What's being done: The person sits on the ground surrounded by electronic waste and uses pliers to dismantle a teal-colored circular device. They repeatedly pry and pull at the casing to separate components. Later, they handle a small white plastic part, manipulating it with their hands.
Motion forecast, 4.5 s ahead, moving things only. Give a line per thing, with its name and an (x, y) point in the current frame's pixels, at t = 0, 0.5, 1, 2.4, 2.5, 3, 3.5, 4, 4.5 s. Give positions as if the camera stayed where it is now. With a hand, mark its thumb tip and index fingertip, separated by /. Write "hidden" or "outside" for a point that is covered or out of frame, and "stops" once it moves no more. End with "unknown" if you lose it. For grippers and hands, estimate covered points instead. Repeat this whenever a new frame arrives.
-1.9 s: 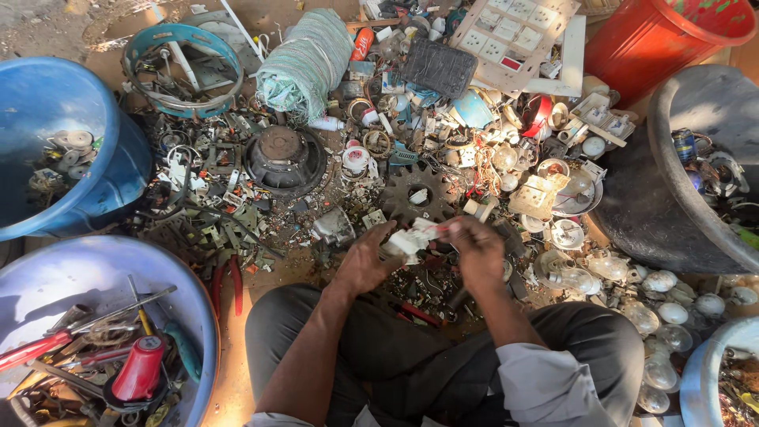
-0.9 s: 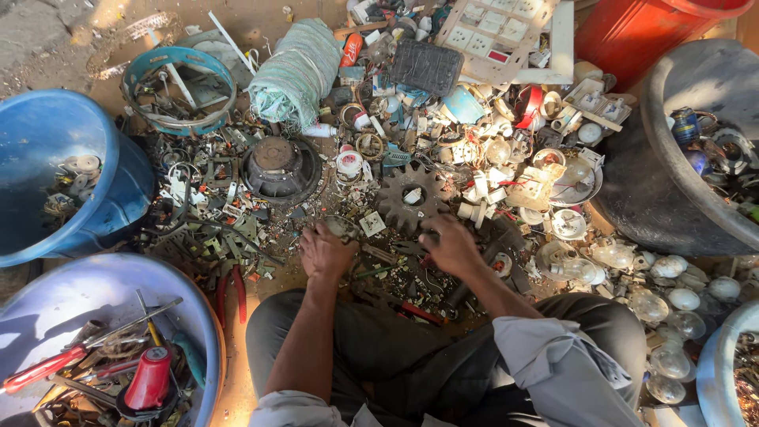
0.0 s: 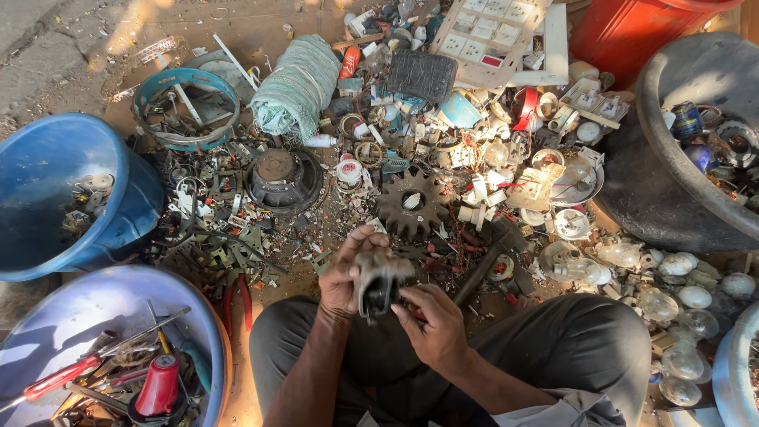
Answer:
grey metal motor housing: (379, 282) (378, 281) (376, 284) (388, 270) (390, 270) (389, 270) (394, 264) (405, 259) (406, 262)
left hand: (355, 267)/(373, 230) (359, 248)/(378, 247) (362, 248)/(376, 252) (356, 233)/(391, 243) (358, 232)/(392, 242) (357, 240)/(387, 237) (359, 237)/(391, 239) (377, 240)/(386, 236) (379, 244)/(388, 236)
right hand: (395, 306)/(403, 290) (393, 298)/(401, 287) (390, 300)/(398, 290) (399, 284)/(416, 256) (394, 288)/(416, 254) (386, 299)/(415, 254) (405, 280)/(409, 258) (428, 261)/(423, 257) (425, 263)/(420, 257)

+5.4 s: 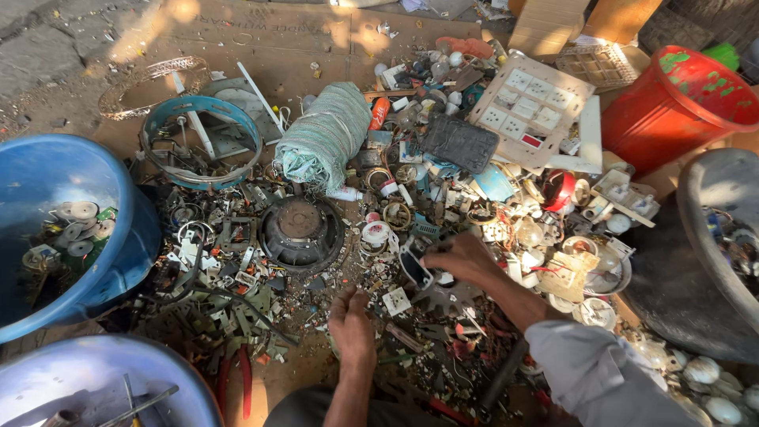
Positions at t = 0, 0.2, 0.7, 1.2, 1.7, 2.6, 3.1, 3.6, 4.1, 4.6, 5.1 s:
grey metal motor housing: (416, 263) (405, 188) (382, 116) stops
square white electrical socket: (396, 301) (396, 301) (396, 301) (396, 301) (396, 301) (396, 301) (396, 301) (410, 303) (432, 352) (366, 323) (382, 328)
green-handled screwdriver: hidden hidden hidden (395, 364) (395, 364) (395, 364) (395, 364) (444, 346) (453, 352) (429, 356) (426, 359)
left hand: (363, 298)/(361, 290) (368, 291)/(367, 287) (372, 291)/(374, 289) (370, 292)/(369, 289) (358, 325)/(354, 313) (377, 333)/(373, 323) (387, 312)/(377, 302) (412, 317)/(405, 304) (425, 344)/(426, 319) (344, 303)/(367, 303) (368, 308)/(397, 305)
right hand: (429, 263)/(436, 260) (406, 189)/(429, 192) (422, 173)/(426, 175) (471, 375)/(470, 365) (458, 402)/(456, 377) (459, 389)/(458, 377) (445, 375)/(449, 357) (452, 363)/(456, 341) (453, 359)/(446, 344) (443, 368)/(436, 360) (430, 369)/(430, 357)

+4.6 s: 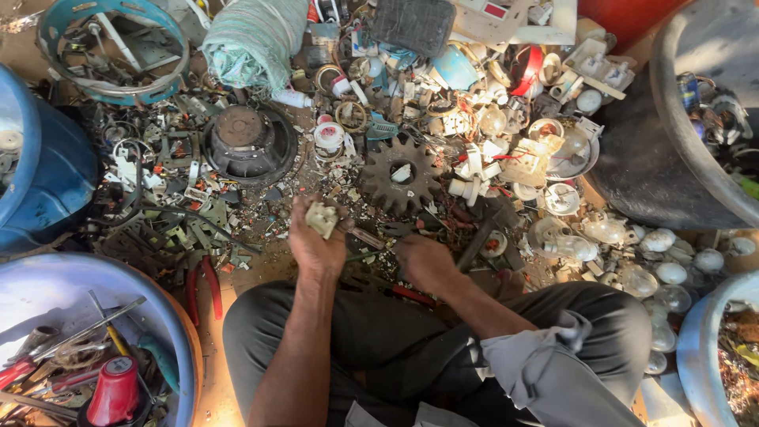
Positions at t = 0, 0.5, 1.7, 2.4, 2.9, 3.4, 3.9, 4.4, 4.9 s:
square white electrical socket: (321, 219) (335, 221) (368, 232) (373, 230) (389, 241) (396, 250) (395, 248) (393, 251) (391, 253)
green-handled screwdriver: (394, 250) (390, 252) (398, 257) (402, 257) (416, 268) (412, 275) (405, 267) stops
left hand: (296, 201)/(318, 198) (317, 202)/(346, 196) (357, 216)/(380, 214) (364, 215)/(385, 212) (384, 223)/(407, 222) (393, 230)/(409, 223) (391, 229)/(405, 227) stops
right hand: (406, 258)/(399, 253) (392, 259)/(392, 248) (406, 268)/(406, 255) (412, 257)/(421, 283) (421, 258)/(401, 265) (413, 261)/(397, 275) (405, 272)/(410, 263) (408, 265)/(399, 273) (409, 275)/(405, 253)

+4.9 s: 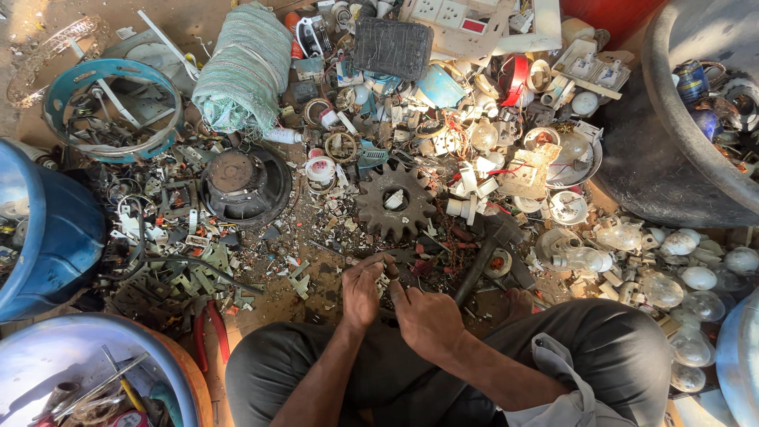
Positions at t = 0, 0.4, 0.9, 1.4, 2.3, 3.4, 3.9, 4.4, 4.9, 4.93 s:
green-handled screwdriver: (400, 293) (401, 291) hidden hidden (414, 299) (401, 289) (418, 295) (397, 281) (402, 288) (401, 286)
right hand: (401, 308)/(396, 284) (405, 296)/(398, 295) (401, 306)/(403, 309) (399, 305)/(402, 294) (407, 293)/(397, 291) (401, 296)/(407, 296) (408, 289)/(405, 297) (401, 288)/(400, 267) (397, 289)/(404, 278) (397, 289)/(404, 276)

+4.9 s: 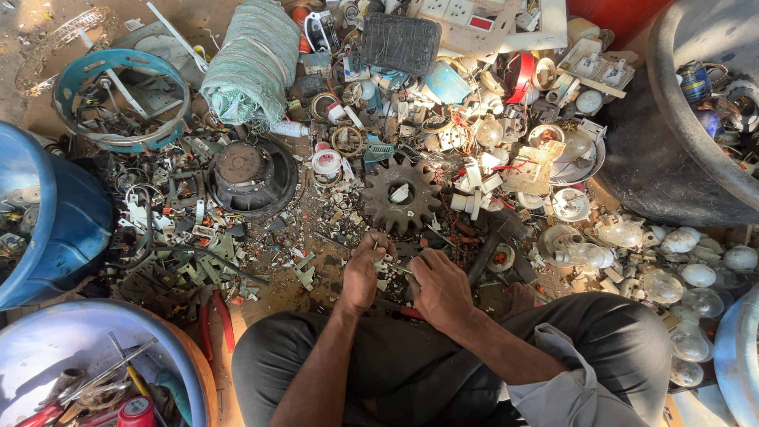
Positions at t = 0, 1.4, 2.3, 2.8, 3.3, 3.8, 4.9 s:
green-handled screwdriver: (409, 276) (405, 266) (412, 272) (404, 273) (425, 249) (409, 271) (413, 282)
left hand: (380, 252)/(384, 251) (375, 236)/(389, 247) (366, 232)/(394, 246) (383, 241)/(397, 249) (389, 246)/(410, 252) (386, 243)/(400, 248) (381, 239)/(395, 247)
right hand: (405, 279)/(412, 266) (417, 273)/(418, 264) (402, 277)/(404, 249) (395, 279)/(396, 260) (425, 253)/(411, 250) (402, 278)/(394, 252) (409, 293)/(404, 266)

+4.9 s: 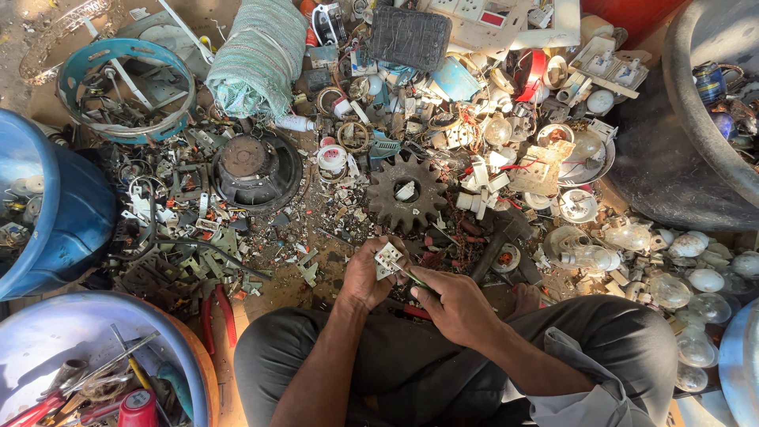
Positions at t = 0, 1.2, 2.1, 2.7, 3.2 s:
green-handled screwdriver: (416, 280) (411, 261) (414, 282) (411, 261) (449, 233)
left hand: (384, 237)/(398, 244) (400, 246)/(409, 258) (385, 238)/(396, 246) (395, 245)/(411, 251) (377, 238)/(411, 251)
right hand: (412, 291)/(407, 263) (408, 266)/(411, 258) (419, 286)/(413, 284) (400, 279)/(409, 246) (439, 241)/(438, 247)

